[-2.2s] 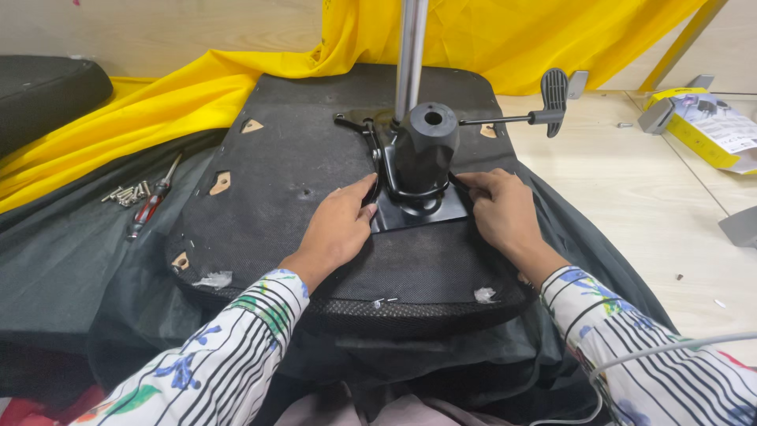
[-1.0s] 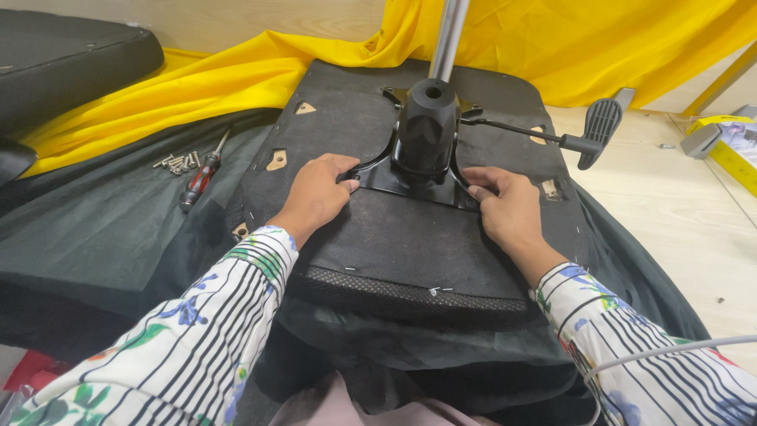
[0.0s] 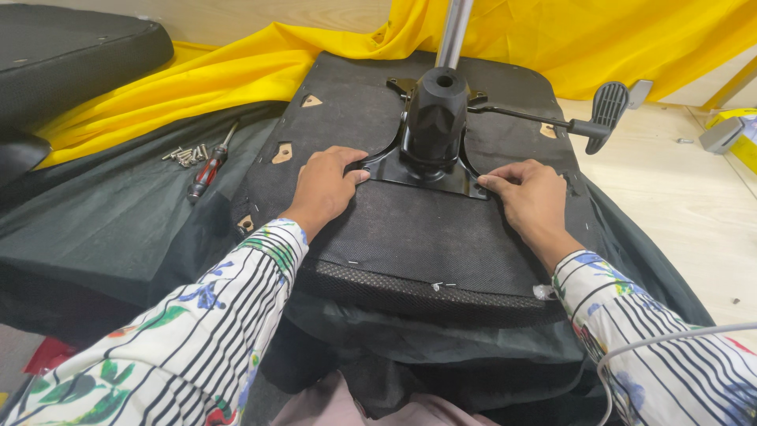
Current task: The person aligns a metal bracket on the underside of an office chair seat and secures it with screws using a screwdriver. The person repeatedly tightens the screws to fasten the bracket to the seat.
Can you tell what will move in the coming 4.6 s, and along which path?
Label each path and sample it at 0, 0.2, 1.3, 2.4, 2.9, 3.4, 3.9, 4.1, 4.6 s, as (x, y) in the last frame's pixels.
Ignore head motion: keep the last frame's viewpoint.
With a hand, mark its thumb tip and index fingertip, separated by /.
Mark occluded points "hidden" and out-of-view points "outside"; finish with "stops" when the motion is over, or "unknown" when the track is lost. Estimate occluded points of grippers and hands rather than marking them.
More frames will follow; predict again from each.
left hand: (365, 174)/(363, 156) (364, 174)/(363, 156) (360, 174)/(362, 155) (339, 183)/(363, 157) (340, 182)/(362, 157) (342, 184)/(363, 157) (342, 183)/(361, 153) (337, 182)/(356, 153) (240, 132)/(240, 114)
right hand: (481, 181)/(491, 177) (481, 181)/(490, 175) (482, 180)/(491, 179) (492, 180)/(495, 179) (491, 181)/(494, 180) (493, 178)/(494, 175) (487, 169)/(488, 164) (427, 145)/(424, 139) (266, 128)/(266, 118)

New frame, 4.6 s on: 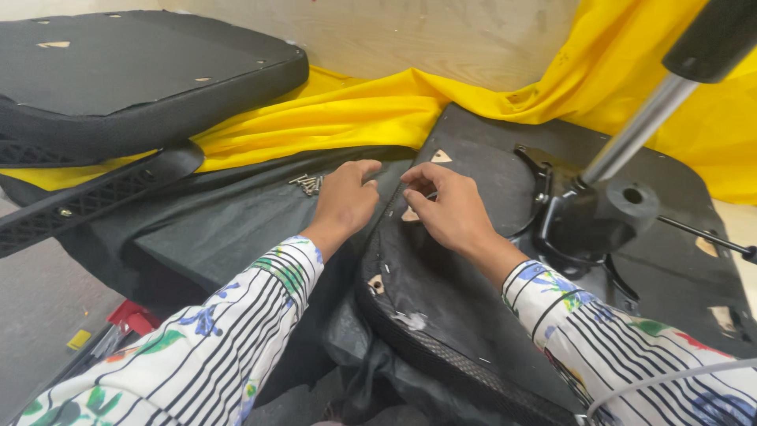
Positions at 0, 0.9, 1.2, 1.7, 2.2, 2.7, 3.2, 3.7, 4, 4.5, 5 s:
small silver screw: hidden hidden hidden (329, 166) (416, 199) (534, 244) (645, 278) (622, 291) (626, 294) stops
left hand: (373, 184)/(374, 164) (318, 194)/(319, 183) (318, 190)/(320, 184) (330, 169)/(323, 167) (412, 172)/(408, 173) (524, 238)/(523, 240) (587, 286)/(592, 270) (598, 302)/(605, 274) (584, 298)/(592, 285) (578, 291)/(589, 282) (588, 298)/(590, 284)
right hand: (408, 192)/(407, 180) (336, 192)/(326, 183) (327, 192)/(324, 184) (338, 176)/(335, 166) (412, 186)/(414, 177) (530, 250)/(520, 239) (630, 282)/(633, 262) (621, 297)/(616, 283) (620, 297)/(617, 283) (616, 300)/(614, 282) (622, 302)/(616, 287)

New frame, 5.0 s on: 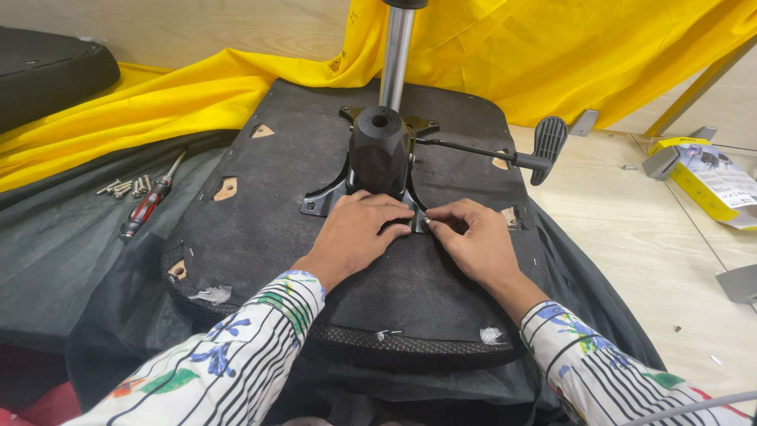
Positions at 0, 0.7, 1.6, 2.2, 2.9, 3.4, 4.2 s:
red and black screwdriver: (148, 205) (148, 205) (164, 191) (147, 175) (360, 139) (516, 159) (512, 138)
left hand: (406, 230)/(410, 217) (405, 232)/(409, 216) (177, 200)/(141, 180) (152, 182)/(131, 172) (303, 186)/(294, 149) (424, 227)/(430, 203) (437, 225)/(434, 191)
right hand: (434, 225)/(432, 214) (444, 223)/(442, 212) (199, 217)/(200, 195) (197, 201)/(204, 137) (326, 155)/(331, 164) (490, 157)/(480, 170) (485, 142)/(474, 160)

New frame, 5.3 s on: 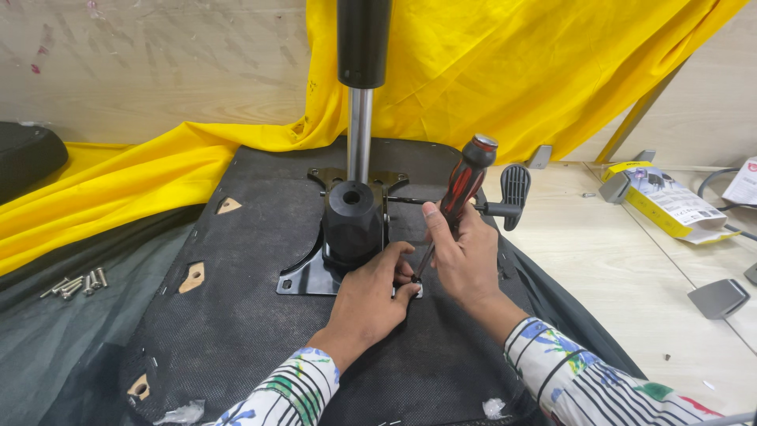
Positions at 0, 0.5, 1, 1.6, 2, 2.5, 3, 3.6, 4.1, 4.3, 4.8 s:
red and black screwdriver: (458, 195) (460, 199) (472, 201) (478, 202) (474, 202) (452, 211) (442, 204) (435, 199) (429, 197) (425, 200) (437, 202)
left hand: (415, 289)/(409, 253) (416, 290)/(411, 256) (416, 292)/(404, 248) (412, 289)/(401, 251) (411, 290)/(402, 251) (413, 293)/(405, 252) (404, 292)/(401, 260) (406, 291)/(404, 268) (407, 291)/(407, 263) (409, 291)/(408, 262) (409, 289)/(408, 270)
right hand: (429, 207)/(433, 220) (429, 209)/(438, 215) (439, 212)/(450, 211) (445, 211)/(452, 217) (443, 213)/(449, 217) (424, 232)/(438, 205) (417, 222)/(427, 208) (421, 212)/(432, 190) (407, 211)/(419, 197) (417, 219)/(427, 180) (414, 215)/(427, 197)

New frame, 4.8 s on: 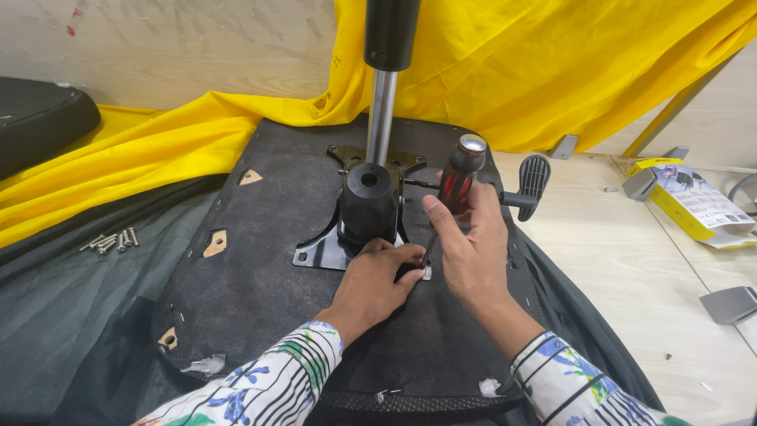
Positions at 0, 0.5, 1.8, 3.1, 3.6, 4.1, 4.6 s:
right hand: (430, 202)/(445, 184) (423, 202)/(444, 184) (423, 200)/(445, 196) (426, 195)/(449, 188) (443, 202)/(449, 191) (435, 197)/(448, 168) (426, 193)/(440, 184)

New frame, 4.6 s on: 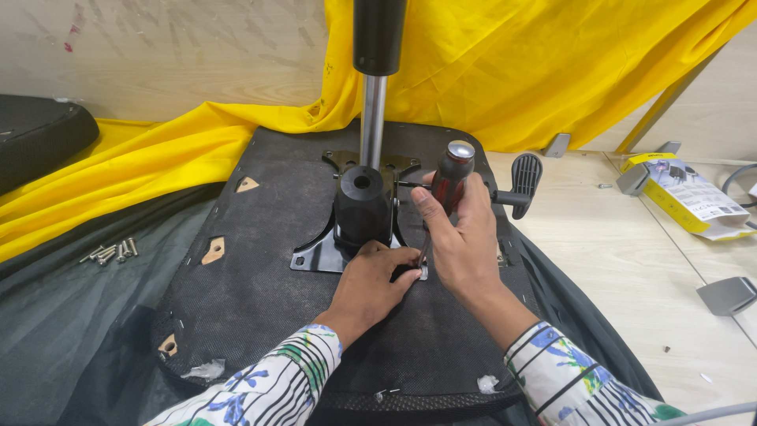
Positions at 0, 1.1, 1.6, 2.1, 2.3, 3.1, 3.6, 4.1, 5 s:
red and black screwdriver: (446, 192) (447, 190) (449, 191) (441, 196) (438, 196) (444, 187) (439, 186) (434, 191) (426, 197)
left hand: (418, 274)/(417, 256) (415, 276)/(414, 258) (417, 277)/(414, 257) (416, 276)/(414, 258) (415, 275)/(414, 259) (419, 280)/(416, 255) (401, 242)/(358, 213) (396, 190)/(373, 173) (395, 194)/(377, 179)
right hand: (417, 192)/(431, 184) (460, 155)/(467, 128) (477, 145)/(451, 138) (462, 138)/(438, 138) (442, 137)/(438, 140) (466, 136)/(441, 133) (459, 130)/(439, 130) (458, 136)/(430, 132) (424, 136)/(424, 134)

